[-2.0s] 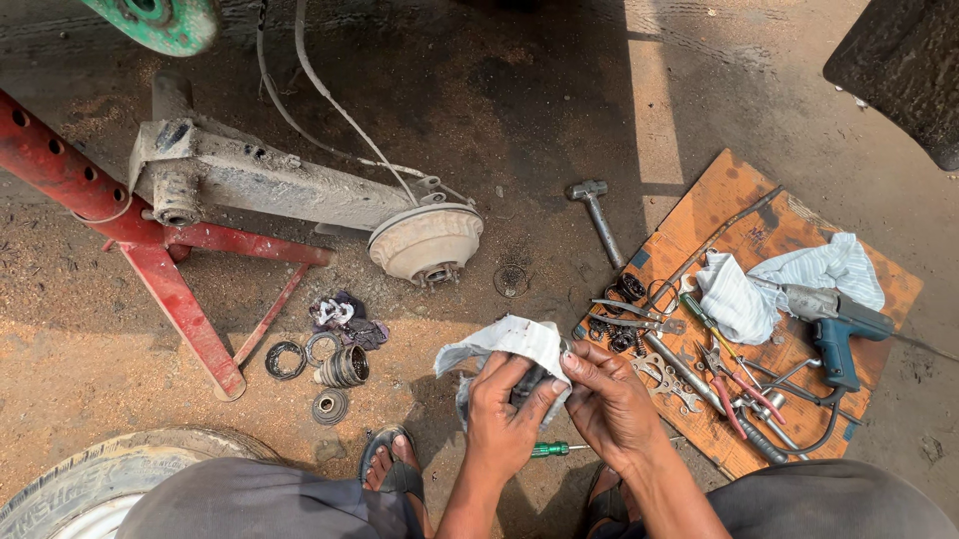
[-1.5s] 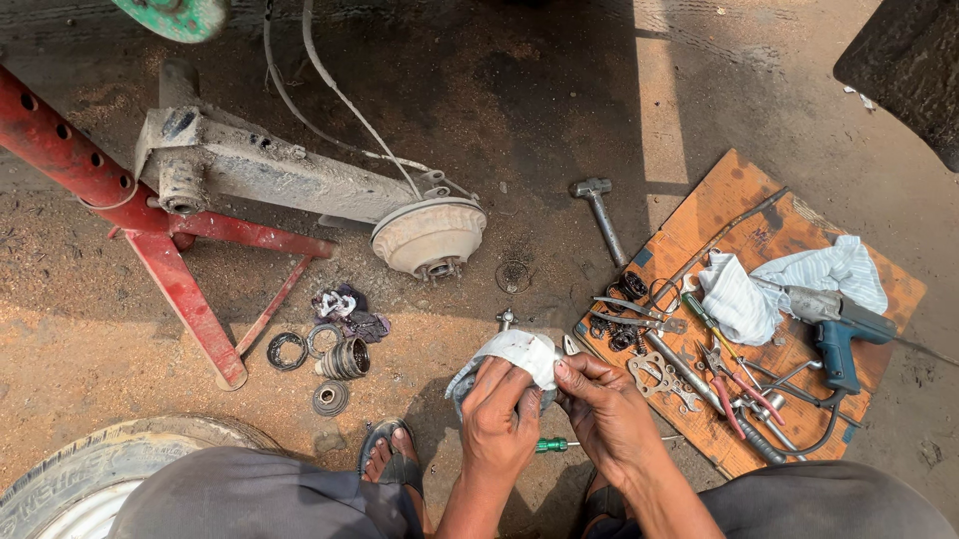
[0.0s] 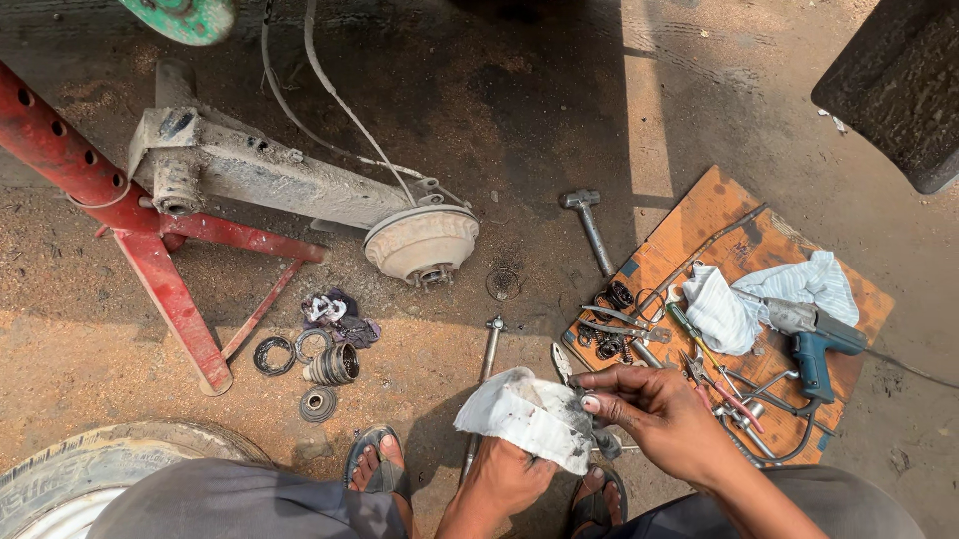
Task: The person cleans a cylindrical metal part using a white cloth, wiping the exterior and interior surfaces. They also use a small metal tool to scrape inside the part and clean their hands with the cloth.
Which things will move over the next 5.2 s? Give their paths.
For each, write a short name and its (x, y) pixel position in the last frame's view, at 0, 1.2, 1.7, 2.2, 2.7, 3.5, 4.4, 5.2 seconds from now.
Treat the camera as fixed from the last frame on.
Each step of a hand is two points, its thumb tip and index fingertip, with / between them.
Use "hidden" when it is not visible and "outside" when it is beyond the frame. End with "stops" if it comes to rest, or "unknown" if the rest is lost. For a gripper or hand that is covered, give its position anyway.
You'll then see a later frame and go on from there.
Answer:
grease-stained white cloth: (524, 415) (505, 387) (533, 389) (522, 398) (504, 405) (550, 415) (514, 408) (542, 418)
left hand: (561, 449)/(563, 419) (506, 409)/(512, 371) (540, 436)/(540, 392) (510, 419)/(502, 372) (488, 407)/(487, 368) (544, 388)/(543, 353) (489, 368)/(502, 360) (533, 380)/(544, 369)
right hand: (592, 404)/(580, 388) (582, 400)/(569, 368) (563, 416)/(556, 406) (557, 422)/(549, 397) (546, 418)/(541, 397) (567, 414)/(554, 333) (550, 426)/(549, 417) (601, 376)/(597, 373)

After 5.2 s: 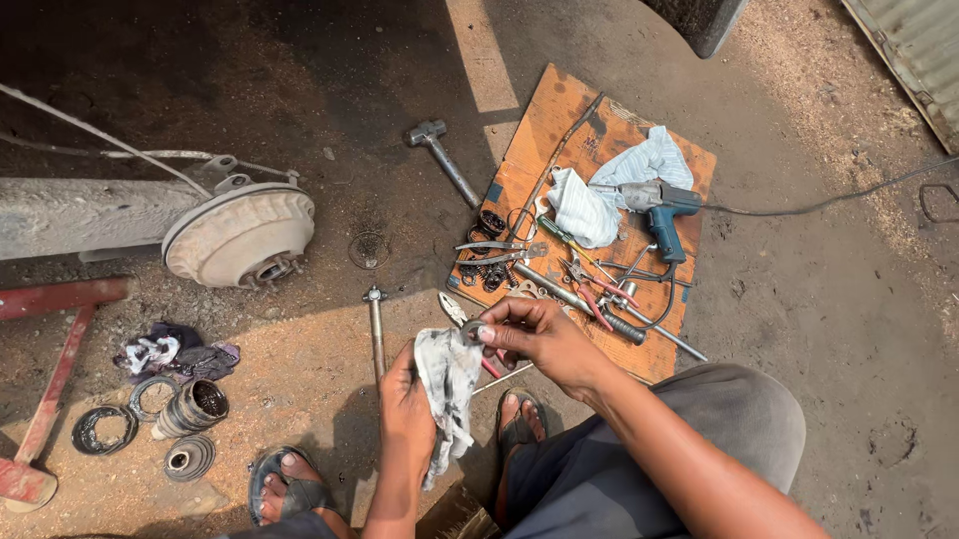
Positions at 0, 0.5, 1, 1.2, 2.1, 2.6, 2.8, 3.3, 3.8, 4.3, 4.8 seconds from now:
grease-stained white cloth: (448, 389) (385, 363) (371, 374) (357, 388) (408, 348) (432, 364) (425, 352) (422, 355) (442, 336) (420, 363) (429, 343)
small cylindrical metal ring: (472, 331) (534, 326) (568, 324) stops
small cylindrical metal ring: hidden hidden (498, 284) (500, 280) (400, 345) hidden hidden hidden hidden hidden hidden
left hand: (428, 355)/(437, 339) (347, 375)/(366, 343) (338, 384)/(347, 350) (321, 393)/(336, 361) (371, 354)/(391, 324) (381, 358)/(401, 342) (384, 358)/(403, 332) (406, 365)/(398, 356) (460, 368)/(443, 342) (384, 355)/(384, 339) (433, 366)/(427, 351)
right hand: (492, 329)/(489, 325) (554, 333)/(567, 337) (487, 293)/(506, 287) (485, 291)/(506, 285) (446, 302)/(459, 279) (447, 365)/(432, 347) (447, 374)/(440, 356) (439, 378)/(435, 363) (468, 345)/(462, 331) (447, 360)/(440, 334) (462, 346)/(455, 335)

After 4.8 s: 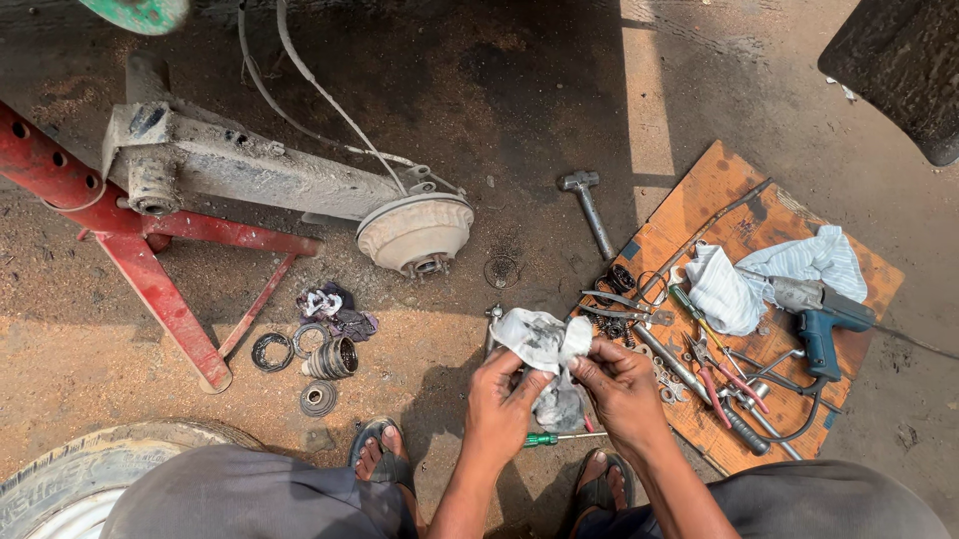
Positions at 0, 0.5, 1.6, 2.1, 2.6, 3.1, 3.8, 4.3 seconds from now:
grease-stained white cloth: (545, 353) (547, 354) (549, 386) (546, 365) (551, 362) (548, 365) (557, 365) (577, 364)
left hand: (548, 371)/(545, 357) (559, 384)/(555, 368) (547, 369)/(540, 360) (534, 395)/(537, 366) (553, 394)/(557, 366) (557, 390)/(556, 366) (536, 377)/(525, 367) (575, 396)/(573, 341)
right hand: (571, 368)/(567, 356) (566, 360)/(569, 361) (566, 375)/(561, 367) (553, 387)/(549, 362) (583, 349)/(571, 331) (566, 358)/(571, 364) (584, 350)/(574, 331) (586, 368)/(580, 325)

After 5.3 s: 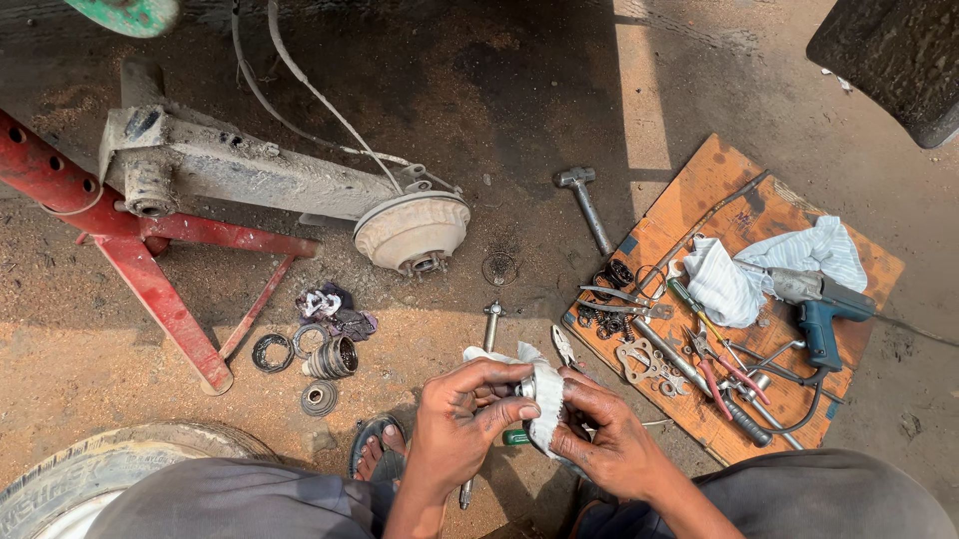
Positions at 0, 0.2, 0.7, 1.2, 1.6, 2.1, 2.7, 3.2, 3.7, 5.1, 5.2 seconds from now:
grease-stained white cloth: (545, 401) (543, 384) (513, 347) (513, 347) (463, 343) (477, 356) (533, 425) (508, 425) (556, 402) (551, 379) (546, 373)
small cylindrical metal ring: (527, 389) (530, 398) (519, 380) (417, 333) (368, 355) (465, 345) (543, 382) (544, 389) (541, 389) (545, 373) (551, 379)
left hand: (539, 412)/(536, 374) (550, 422)/(537, 384) (530, 398)/(517, 360) (444, 344)/(395, 301) (400, 358)/(342, 324) (490, 361)/(448, 304) (552, 395)/(550, 335) (555, 405)/(545, 363) (555, 407)/(545, 348) (550, 395)/(536, 357) (553, 400)/(547, 364)
right hand: (552, 430)/(549, 391) (542, 421)/(555, 403) (593, 378)/(587, 376) (508, 380)/(512, 379) (465, 392)/(467, 357) (576, 339)/(575, 309) (563, 406)/(570, 360) (565, 420)/(573, 385) (603, 386)/(605, 342) (587, 362)/(562, 366) (573, 383)/(554, 379)

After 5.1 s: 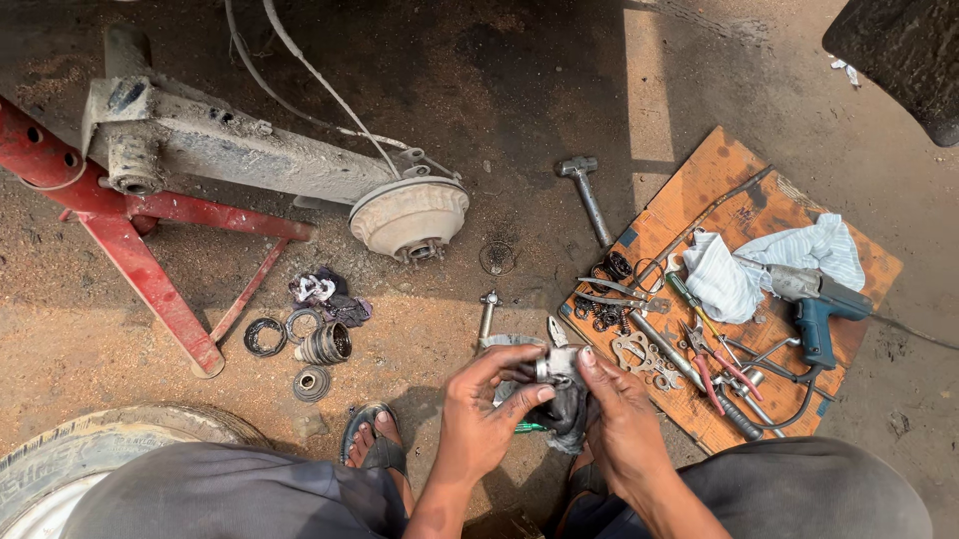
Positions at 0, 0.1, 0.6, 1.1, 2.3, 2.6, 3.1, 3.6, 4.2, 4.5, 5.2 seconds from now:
grease-stained white cloth: (560, 394) (564, 388) (569, 400) (494, 423) (656, 299) (658, 323) (717, 314) (729, 310) (753, 282) (708, 305) (671, 359)
small cylindrical metal ring: (542, 368) (548, 375) (540, 395) (516, 377) (521, 373) (523, 386) (535, 370) (548, 363) (558, 360) hidden hidden
left hand: (547, 392)/(534, 352) (549, 397)/(545, 360) (546, 406)/(553, 372) (536, 380)/(527, 351) (517, 393)/(521, 359) (517, 403)/(523, 371) (541, 367)/(538, 343) (540, 362)/(536, 340) (574, 380)/(559, 328) (568, 375)/(561, 359) (533, 330)/(537, 343)
right hand: (586, 359)/(560, 361) (571, 379)/(551, 374) (541, 428)/(541, 403) (572, 384)/(573, 375) (531, 400)/(532, 379) (523, 418)/(524, 396) (560, 388)/(579, 384) (573, 376)/(586, 336) (588, 366)/(587, 338) (615, 355)/(617, 342) (656, 350)/(635, 348)

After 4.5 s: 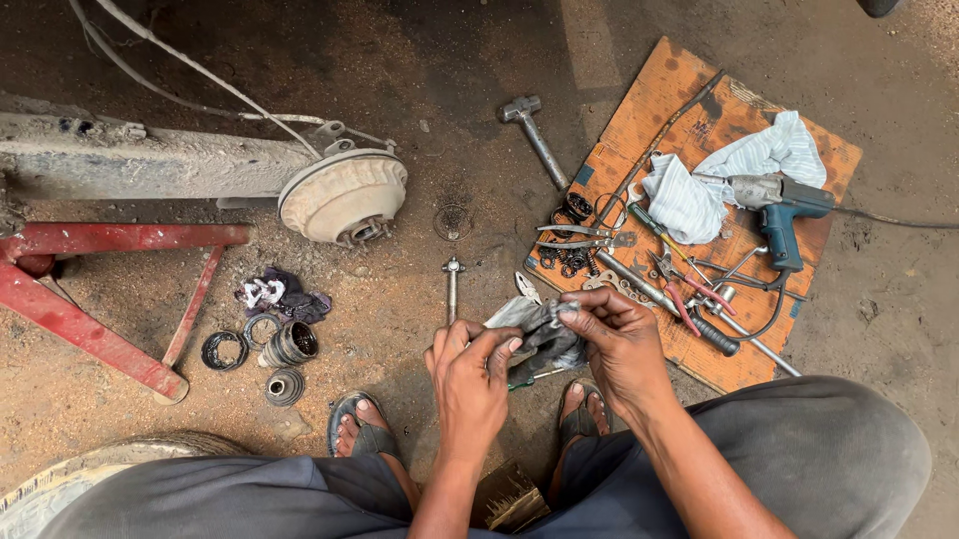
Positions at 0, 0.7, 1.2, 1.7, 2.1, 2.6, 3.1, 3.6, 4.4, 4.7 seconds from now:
grease-stained white cloth: (536, 335) (561, 320) (472, 296) (477, 314) (482, 319) (498, 314) (500, 342) (485, 340) (466, 325) (452, 327)
left hand: (521, 346)/(512, 331) (481, 303)/(490, 315) (493, 331)/(467, 304) (487, 324)/(464, 299) (494, 328)/(449, 288) (482, 326)/(419, 288) (471, 322)/(435, 288) (484, 350)/(487, 311) (474, 331)/(469, 319) (489, 338)/(477, 316)
right hand: (567, 316)/(568, 302) (613, 300)/(592, 302) (505, 339)/(521, 308) (513, 333)/(510, 334) (527, 314)/(520, 325) (543, 294)/(534, 303) (540, 310)/(529, 285) (496, 336)/(484, 325) (526, 316)/(527, 306) (521, 326)/(522, 309)

